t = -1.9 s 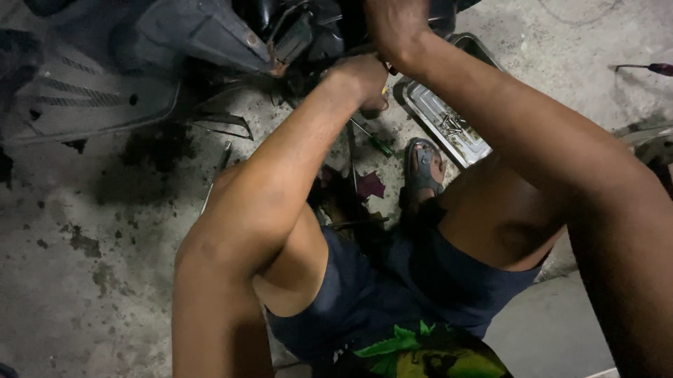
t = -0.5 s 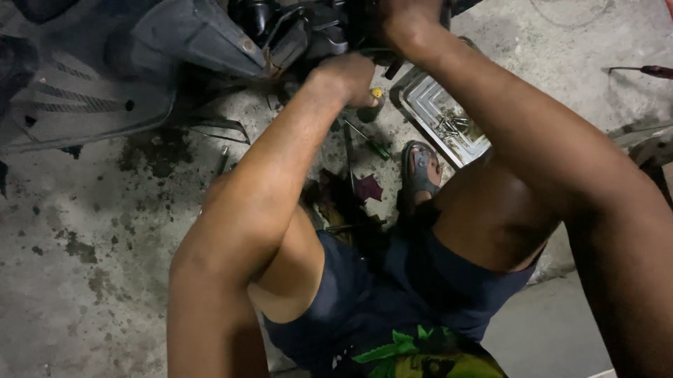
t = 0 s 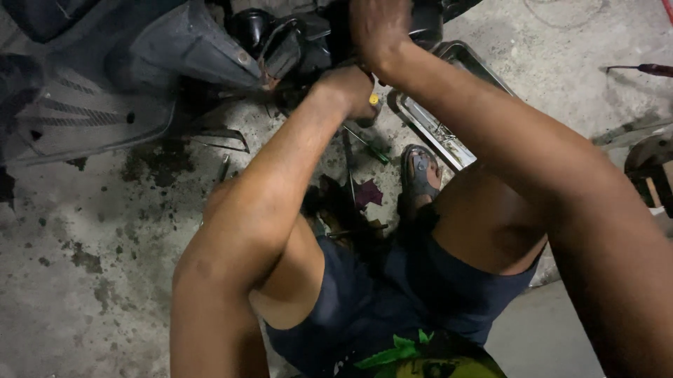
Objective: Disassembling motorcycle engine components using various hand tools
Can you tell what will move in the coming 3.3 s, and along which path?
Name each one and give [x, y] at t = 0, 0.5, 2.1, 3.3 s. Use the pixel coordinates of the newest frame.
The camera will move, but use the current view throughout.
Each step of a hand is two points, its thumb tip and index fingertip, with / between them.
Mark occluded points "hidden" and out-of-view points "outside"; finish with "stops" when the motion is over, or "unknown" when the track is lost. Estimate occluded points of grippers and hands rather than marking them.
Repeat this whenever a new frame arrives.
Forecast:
left hand: [376, 115]/[361, 97] [374, 125]/[368, 102] [367, 127]/[369, 115] [367, 114]/[370, 106]
right hand: [369, 1]/[361, 17] [388, 5]/[383, 13] outside/[364, 15] [389, 9]/[381, 21]

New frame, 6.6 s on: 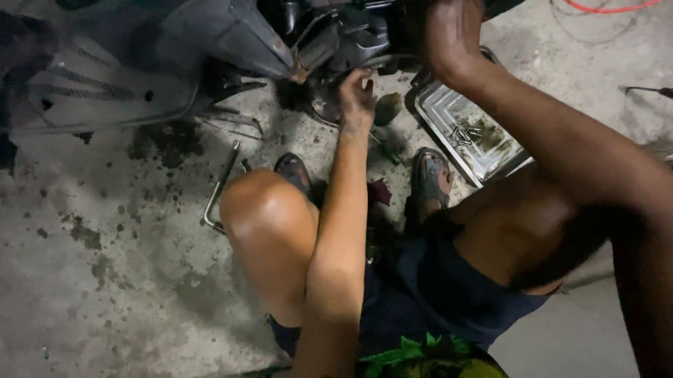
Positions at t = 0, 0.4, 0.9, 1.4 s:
right hand: outside/[455, 4] [430, 33]/[432, 36] [444, 22]/[435, 32] [407, 57]/[423, 8]

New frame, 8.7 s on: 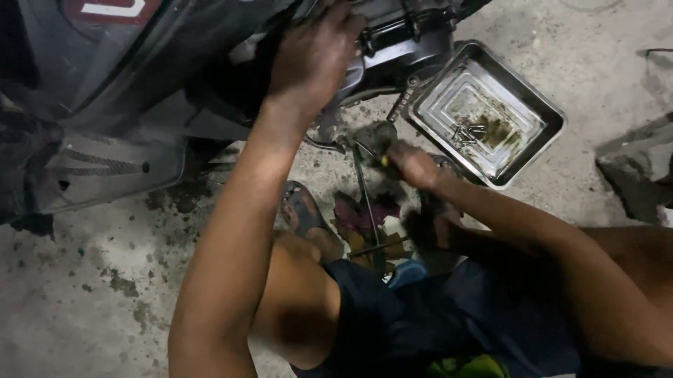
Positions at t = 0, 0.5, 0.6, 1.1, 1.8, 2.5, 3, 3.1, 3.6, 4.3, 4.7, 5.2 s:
small bottle with yellow cap: [379, 142] [407, 124] [407, 121] stops
left hand: [344, 43]/[362, 29] [349, 53]/[355, 39] [348, 53]/[354, 41] [359, 65]/[352, 40] [362, 44]/[364, 33] [368, 45]/[362, 23] [363, 41]/[366, 31] [361, 43]/[365, 29] [359, 47]/[360, 31] [365, 43]/[364, 22] [354, 43]/[354, 22] [362, 35]/[360, 11]
right hand: [397, 160]/[389, 155] [410, 134]/[412, 109] [406, 133]/[414, 107] [430, 62]/[445, 65] [380, 56]/[383, 60] [406, 29]/[406, 28] [387, 35]/[390, 33] [387, 36]/[390, 27] [399, 31]/[396, 32] [390, 34]/[392, 30] [393, 30]/[394, 30] [401, 28]/[399, 29]

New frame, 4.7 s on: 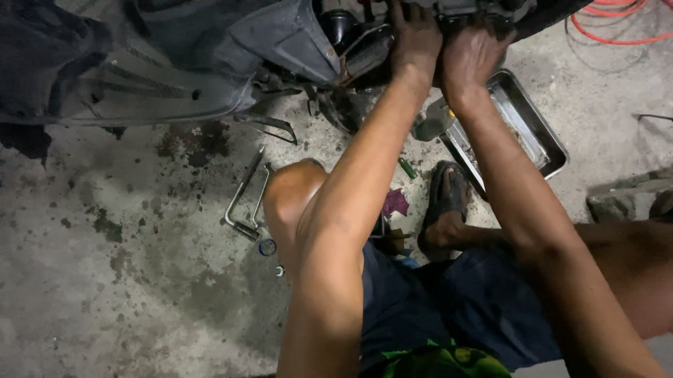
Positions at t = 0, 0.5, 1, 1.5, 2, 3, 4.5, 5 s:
left hand: [423, 37]/[425, 19] [429, 33]/[431, 13] [421, 33]/[428, 8] [419, 48]/[438, 13] [451, 69]/[484, 24] [485, 128]/[483, 118] [466, 88]/[462, 75] [452, 106]/[445, 93]

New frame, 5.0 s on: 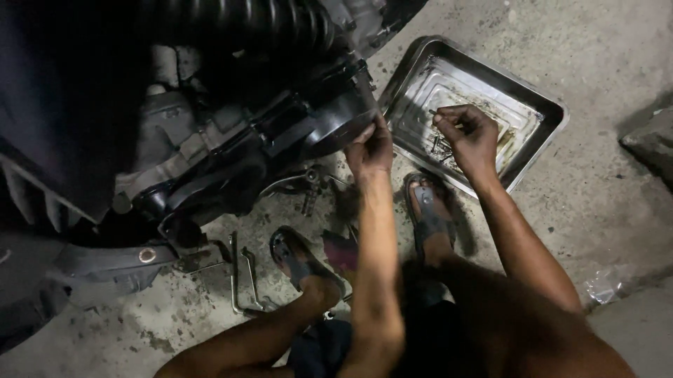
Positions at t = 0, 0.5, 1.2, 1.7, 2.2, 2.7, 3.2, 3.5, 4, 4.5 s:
metal bolt: [434, 112] [426, 116] [472, 93] [406, 138] [351, 189] [334, 196] [330, 191] [335, 187] [329, 189] [337, 172]
left hand: [368, 124]/[352, 115] [364, 130]/[350, 118] [362, 126]/[359, 107] [349, 120]/[342, 121] [350, 120]/[347, 116] [346, 124]/[343, 123] [340, 120]/[331, 122] [351, 116]/[348, 116] [333, 124]/[335, 122] [333, 123]/[332, 123]
right hand: [432, 118]/[440, 109] [425, 121]/[433, 114] [477, 99]/[488, 99] [414, 138]/[421, 126] [363, 188]/[362, 183] [340, 200]/[344, 184] [336, 194]/[341, 181] [341, 189]/[345, 175] [335, 191]/[340, 178] [347, 180]/[347, 165]

